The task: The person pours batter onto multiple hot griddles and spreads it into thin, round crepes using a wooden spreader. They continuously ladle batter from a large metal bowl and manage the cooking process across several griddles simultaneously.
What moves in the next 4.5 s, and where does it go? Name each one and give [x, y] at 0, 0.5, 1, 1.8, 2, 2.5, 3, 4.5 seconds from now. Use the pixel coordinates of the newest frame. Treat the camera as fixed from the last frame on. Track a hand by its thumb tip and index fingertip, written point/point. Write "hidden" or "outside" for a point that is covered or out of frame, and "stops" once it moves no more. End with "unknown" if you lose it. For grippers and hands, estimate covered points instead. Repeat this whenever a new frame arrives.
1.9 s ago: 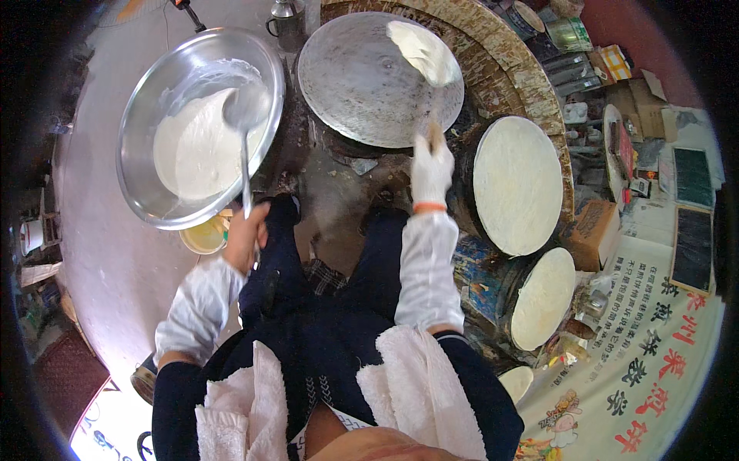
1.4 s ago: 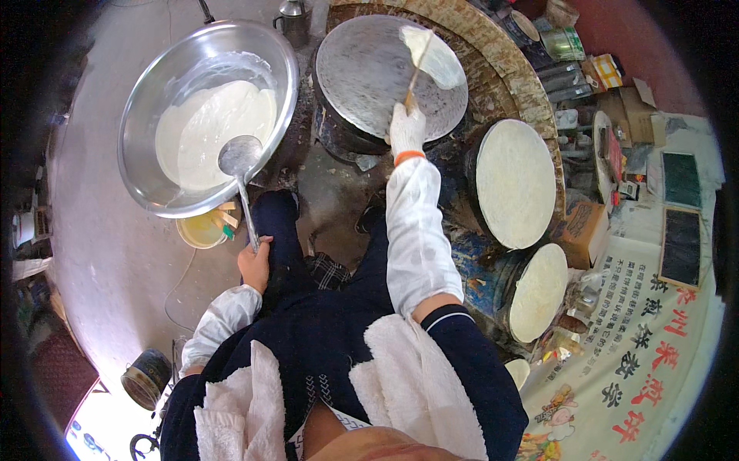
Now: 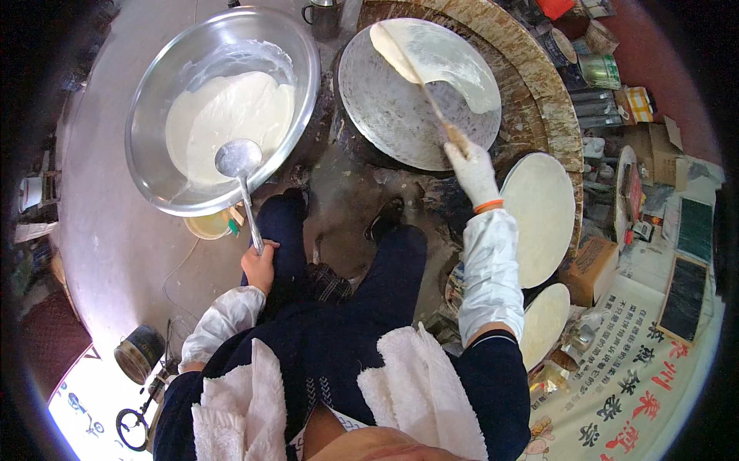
metal ladle: [244, 188] [244, 189] [247, 189] [247, 184] [242, 185] [240, 184] [242, 182] [264, 178]
flat wooden spreader: [426, 92] [415, 108] [393, 103] [370, 121] [367, 160] [351, 118] [347, 144] [457, 186]
left hand: [268, 244]/[274, 244] [268, 245]/[274, 246] [271, 246]/[276, 247] [269, 244]/[274, 245] [266, 244]/[271, 245] [265, 242]/[272, 244] [266, 241]/[271, 243] [285, 238]/[283, 239]
right hand: [450, 142]/[452, 126] [447, 154]/[447, 137] [430, 149]/[427, 129] [367, 162]/[367, 154] [342, 207]/[344, 193] [340, 135]/[335, 133] [343, 178]/[339, 172] [456, 232]/[453, 218]

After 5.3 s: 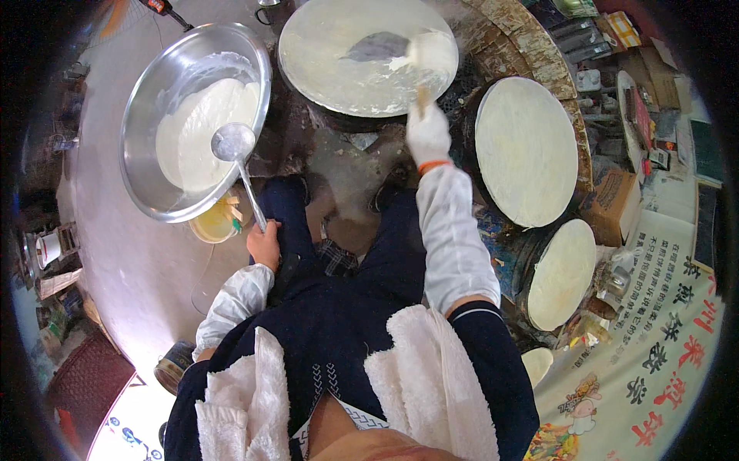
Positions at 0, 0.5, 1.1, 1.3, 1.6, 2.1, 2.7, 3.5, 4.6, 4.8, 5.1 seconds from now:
metal ladle: [242, 169] [243, 170] [237, 153] [243, 142] [270, 78] [308, 108] [234, 95] [335, 216] [447, 160] stops
flat wooden spreader: [421, 83] [413, 92] [432, 94] [385, 93] [383, 85] [345, 101] [321, 113] [423, 228] [551, 174] [545, 180] [547, 194]
left hand: [271, 221]/[273, 223] [271, 222]/[274, 224] [264, 211]/[273, 212] [261, 190]/[271, 192] [273, 99]/[286, 99] [314, 130]/[328, 129] [225, 113]/[254, 101] [305, 242]/[334, 237] [425, 180]/[434, 186] stops
right hand: [418, 103]/[423, 90] [404, 121]/[414, 104] [428, 135]/[438, 116] [395, 127]/[400, 108] [396, 120]/[397, 100] [342, 134]/[347, 116] [339, 151]/[340, 123] [413, 292]/[414, 259] [534, 199]/[540, 195] [528, 208]/[536, 203] [530, 228]/[541, 218]

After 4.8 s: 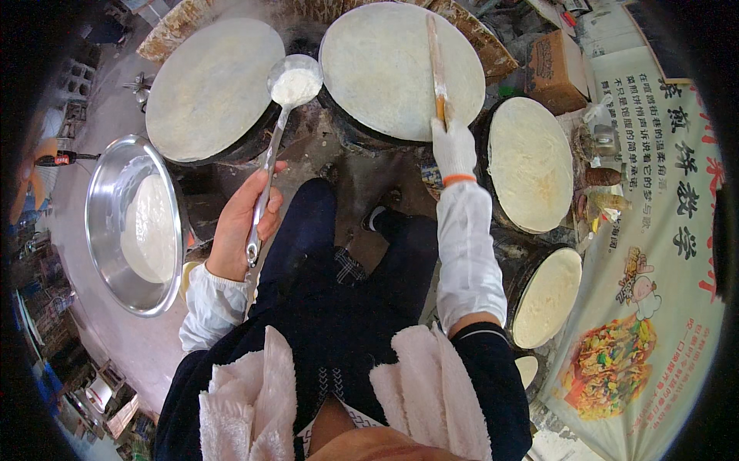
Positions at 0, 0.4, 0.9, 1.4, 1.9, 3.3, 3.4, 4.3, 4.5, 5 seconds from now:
metal ladle: [277, 136] [280, 136] [280, 136] [285, 135] [282, 138] [286, 160] [288, 161] [417, 244] [424, 219] [462, 202]
flat wooden spreader: [439, 83] [448, 95] [449, 86] [439, 71] [452, 90] [425, 139] [422, 144] [372, 282] [375, 262] [414, 248]
left hand: [262, 171]/[286, 166] [261, 170]/[287, 166] [262, 172]/[285, 165] [267, 173]/[291, 167] [262, 177]/[287, 170] [265, 190]/[291, 183] [267, 190]/[293, 184] [389, 285]/[395, 261] [396, 268]/[402, 241] [433, 238]/[438, 219]
right hand: [438, 121]/[448, 112] [450, 139]/[460, 122] [447, 129]/[458, 104] [441, 112]/[442, 87] [451, 127]/[457, 111] [426, 199]/[438, 167] [423, 208]/[430, 173] [394, 311]/[376, 319] [456, 283]/[439, 280] [526, 292]/[532, 295]

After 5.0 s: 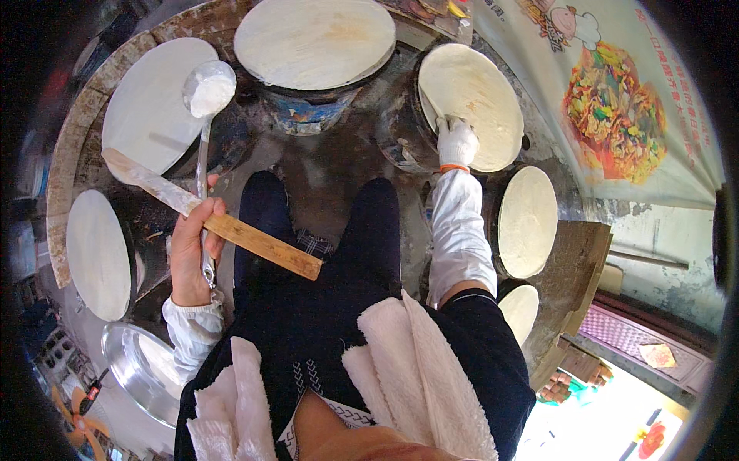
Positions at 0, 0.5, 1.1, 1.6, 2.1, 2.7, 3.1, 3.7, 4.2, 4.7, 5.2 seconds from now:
metal ladle: [203, 150] [354, 136] [460, 243] [460, 236] [331, 226] [178, 371] [193, 396] [161, 367] [187, 395] [204, 378] [205, 382]
flat wooden spreader: [210, 217] [323, 199] [409, 273] [407, 265] [308, 279] [172, 325] [171, 353] [161, 357] [175, 375] [166, 364] [164, 360]
thin round cooked crepe: [471, 106] [575, 236] [418, 397] [414, 395] [444, 393] stops
left hand: [205, 198]/[213, 176] [327, 179]/[340, 161] [427, 259]/[439, 251] [432, 257]/[434, 238] [319, 267]/[325, 241] [193, 371]/[191, 358] [205, 392]/[210, 390] [167, 369]/[167, 362] [208, 407]/[208, 404] [211, 387]/[218, 385] [211, 389]/[219, 390]
right hand: [437, 120]/[451, 117] [571, 296]/[570, 294] [398, 421]/[400, 414] [397, 422]/[390, 419] [415, 273]/[410, 260] [218, 338]/[202, 319] [176, 351]/[172, 344] [170, 352]/[171, 349] [171, 361]/[168, 364] [161, 359]/[164, 354] [161, 359]/[165, 352]

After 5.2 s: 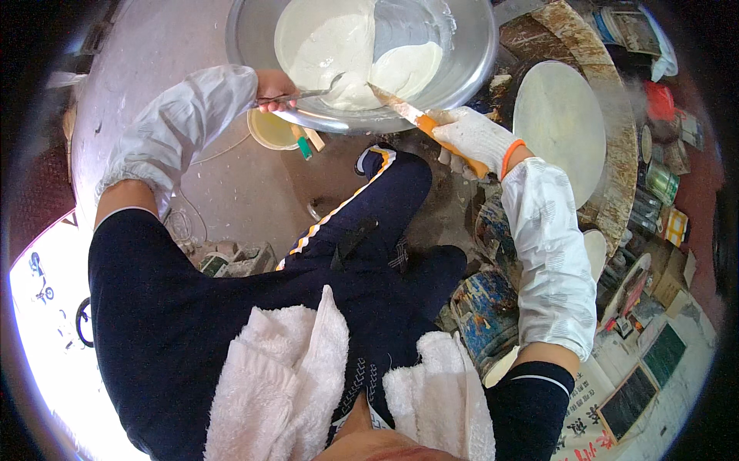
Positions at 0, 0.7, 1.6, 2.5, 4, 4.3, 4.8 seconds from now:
metal ladle: [314, 93] [385, 68] [429, 136] [466, 448] [464, 357] [449, 332] [450, 326]
flat wooden spreader: [424, 122] [411, 160] [537, 222] [397, 445] [399, 425] [418, 423] [428, 419]
left hand: [298, 95]/[291, 106] [383, 113]/[396, 117] [355, 152]/[392, 159] [469, 450]/[460, 447] [447, 348]/[445, 343] [435, 323]/[433, 315] [436, 318]/[433, 312]
right hand: [437, 135]/[427, 127] [399, 193]/[411, 142] [494, 273]/[512, 249] [387, 441]/[389, 441] [391, 416]/[388, 420] [416, 414]/[414, 415] [425, 414]/[424, 413]

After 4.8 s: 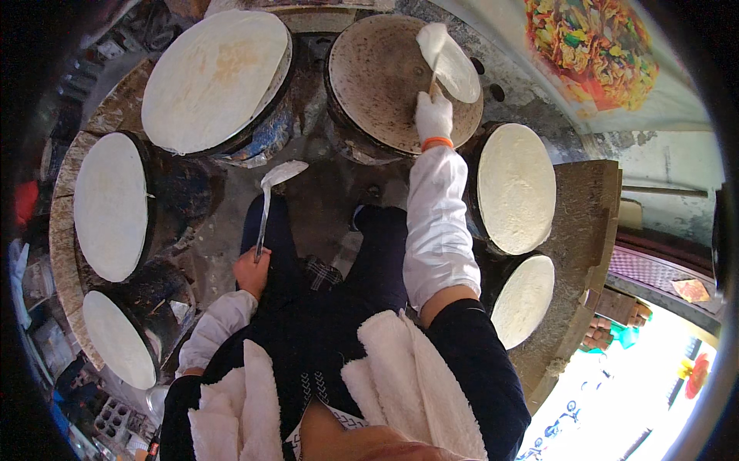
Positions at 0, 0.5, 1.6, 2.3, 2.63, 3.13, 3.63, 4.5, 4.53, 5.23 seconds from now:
metal ladle: [266, 204] [264, 204] [260, 208] [266, 205] [263, 206] [245, 210] [241, 206] [264, 192] [265, 192] [270, 192]
flat wooden spreader: [435, 76] [457, 82] [422, 81] [440, 88] [412, 120] [377, 147] [351, 142] [404, 167] [362, 176] [444, 179]
right hand: [424, 94]/[431, 86] [457, 100]/[461, 93] [437, 112]/[439, 94] [447, 123]/[448, 112] [423, 163]/[423, 146] [346, 170]/[353, 159] [341, 156]/[343, 151] [388, 191]/[390, 177] [380, 199]/[385, 181] [443, 207]/[446, 190]

